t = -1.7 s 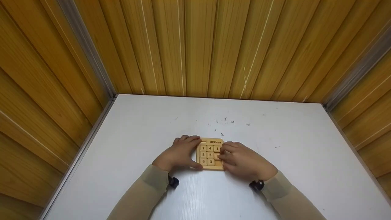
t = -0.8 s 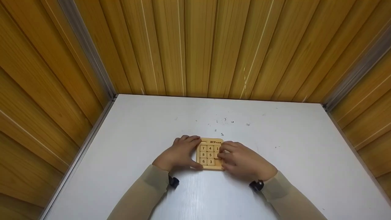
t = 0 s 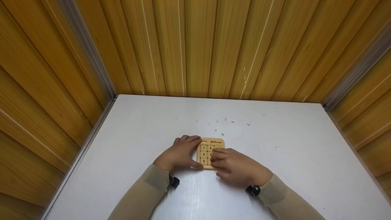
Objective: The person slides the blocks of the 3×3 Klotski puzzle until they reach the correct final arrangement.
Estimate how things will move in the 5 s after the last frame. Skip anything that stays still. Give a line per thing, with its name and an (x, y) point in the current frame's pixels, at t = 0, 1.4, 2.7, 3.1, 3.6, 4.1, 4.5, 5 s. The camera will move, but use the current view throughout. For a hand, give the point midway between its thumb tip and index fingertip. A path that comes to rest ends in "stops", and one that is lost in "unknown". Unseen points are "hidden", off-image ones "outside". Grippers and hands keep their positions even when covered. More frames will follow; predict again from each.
right hand: (217, 171) (222, 169) (207, 172) (209, 171) (212, 171) (215, 170) (217, 171) (220, 170)

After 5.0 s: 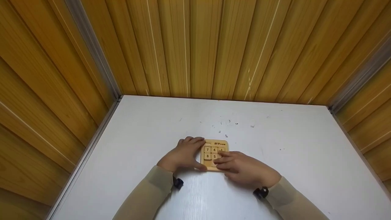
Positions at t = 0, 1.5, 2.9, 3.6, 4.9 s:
right hand: (224, 172) (214, 164) (214, 170) (212, 164) (213, 163)

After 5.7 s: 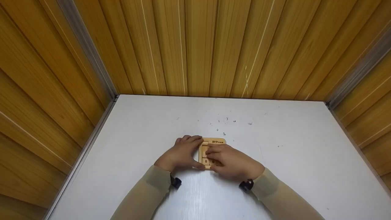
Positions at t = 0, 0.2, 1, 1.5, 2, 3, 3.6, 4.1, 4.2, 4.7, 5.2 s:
right hand: (212, 163) (212, 164) (216, 155) (218, 155) (217, 156) (215, 159) (213, 160) stops

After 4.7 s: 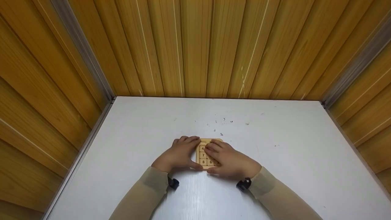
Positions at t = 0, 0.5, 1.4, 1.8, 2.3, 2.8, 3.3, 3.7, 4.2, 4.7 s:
right hand: (209, 162) (209, 161) (221, 156) (220, 157) (218, 158) (215, 158) (215, 158) (214, 158) (216, 157) (222, 161)

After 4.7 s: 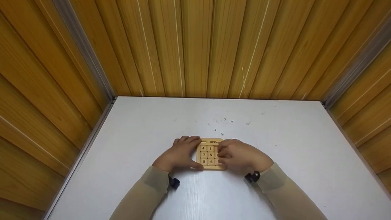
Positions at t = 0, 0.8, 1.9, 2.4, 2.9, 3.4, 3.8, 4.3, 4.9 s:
right hand: (222, 161) (222, 158) (221, 156) (221, 154) (221, 156) (224, 166) (224, 174) (224, 173) (224, 170)

